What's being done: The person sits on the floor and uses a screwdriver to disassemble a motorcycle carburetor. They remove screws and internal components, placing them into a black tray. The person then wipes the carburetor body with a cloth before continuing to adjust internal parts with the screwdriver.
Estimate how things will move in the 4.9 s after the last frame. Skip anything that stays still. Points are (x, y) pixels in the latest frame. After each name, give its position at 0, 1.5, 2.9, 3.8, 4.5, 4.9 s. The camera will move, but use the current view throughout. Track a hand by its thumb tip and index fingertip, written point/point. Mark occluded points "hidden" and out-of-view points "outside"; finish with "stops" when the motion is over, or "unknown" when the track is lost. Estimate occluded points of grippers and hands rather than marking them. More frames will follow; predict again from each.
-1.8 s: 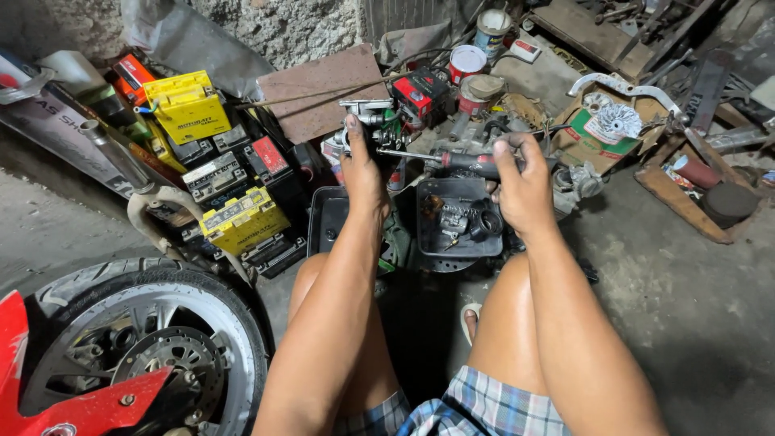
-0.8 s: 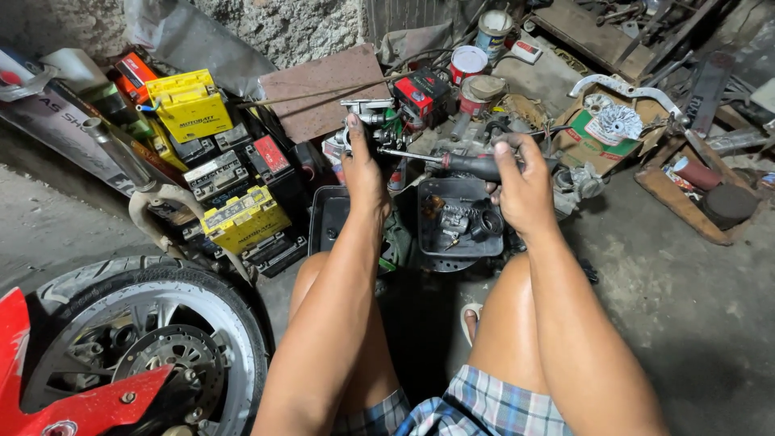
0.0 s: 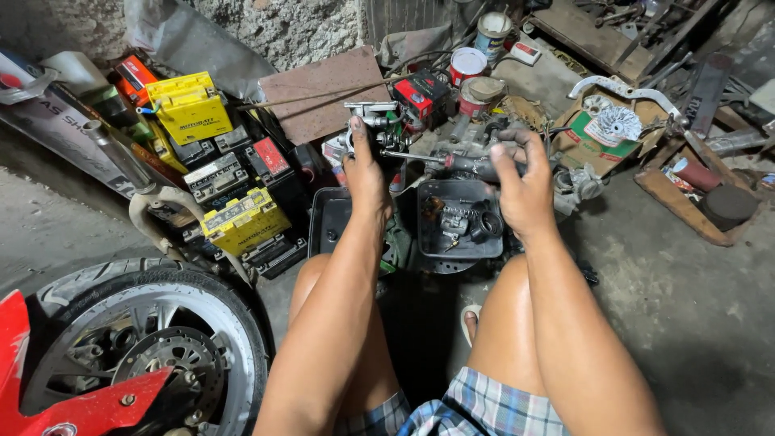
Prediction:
right hand: (497, 147)/(504, 136) (478, 164)/(500, 137) (512, 140)/(497, 149) (505, 145)/(494, 153) (503, 145)/(496, 146) (483, 158)/(496, 142)

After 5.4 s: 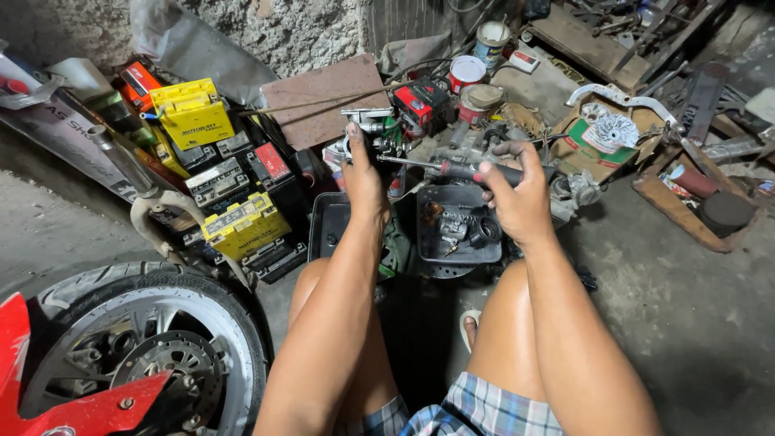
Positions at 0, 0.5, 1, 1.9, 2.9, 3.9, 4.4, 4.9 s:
right hand: (483, 164)/(496, 152) (492, 163)/(500, 154) (495, 157)/(494, 159) (491, 160)/(497, 154) (494, 159)/(492, 158) (482, 165)/(501, 150) (485, 161)/(497, 154) (498, 155)/(490, 165)

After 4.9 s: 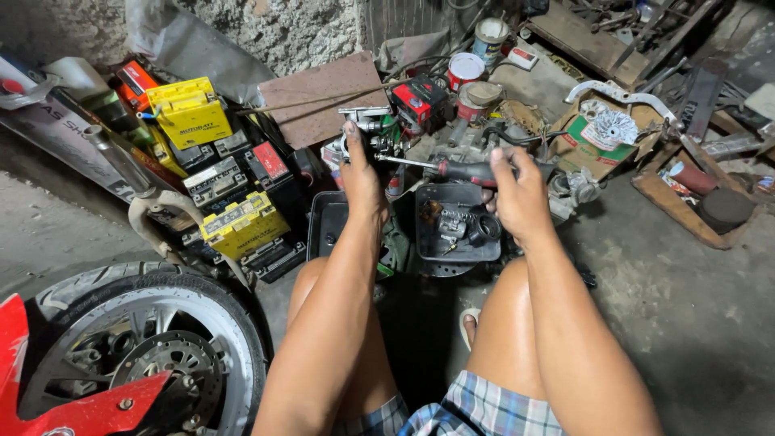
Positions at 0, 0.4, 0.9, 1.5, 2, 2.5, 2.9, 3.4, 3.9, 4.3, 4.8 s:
right hand: (497, 150)/(489, 160) (499, 150)/(497, 154) (476, 163)/(495, 142) (477, 168)/(496, 147) (487, 157)/(499, 148) (490, 153)/(500, 146) (489, 159)/(501, 143) (490, 161)/(503, 144) (497, 153)/(502, 145) (501, 152)/(493, 160) (495, 153)/(493, 151)

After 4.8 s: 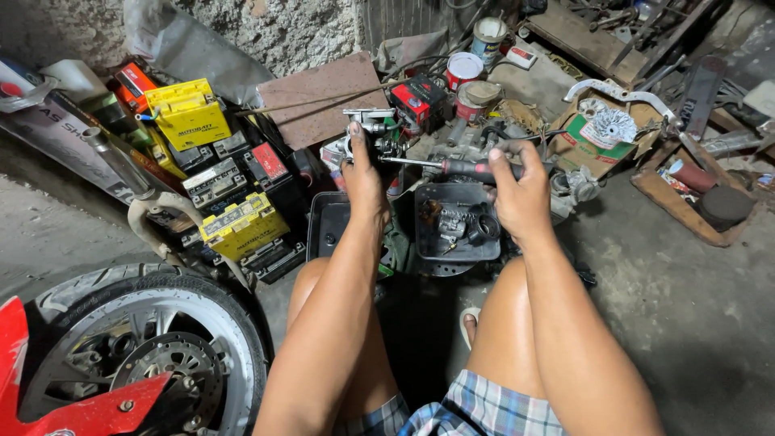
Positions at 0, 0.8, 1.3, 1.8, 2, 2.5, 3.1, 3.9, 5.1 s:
right hand: (495, 152)/(494, 150) (497, 151)/(492, 155) (497, 155)/(492, 156) (496, 156)/(501, 144) (489, 159)/(500, 147) (498, 151)/(494, 148) (501, 151)/(500, 147) (482, 167)/(496, 144) (491, 156)/(490, 151)

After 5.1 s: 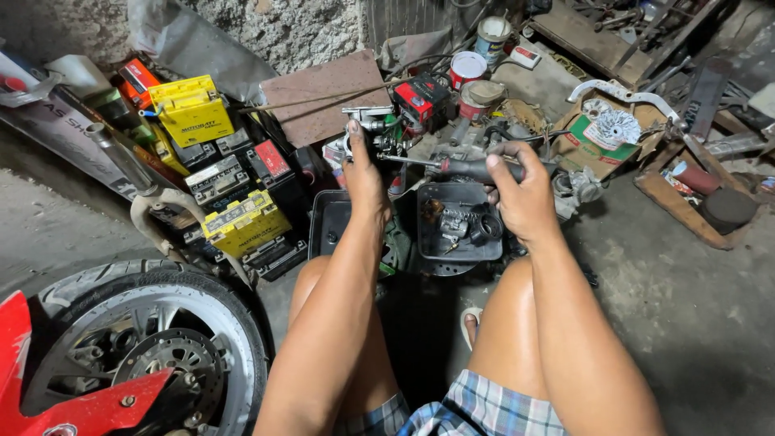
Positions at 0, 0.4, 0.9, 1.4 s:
right hand: (493, 157)/(492, 152) (481, 167)/(485, 156) (479, 171)/(488, 151) (477, 173)/(494, 151)

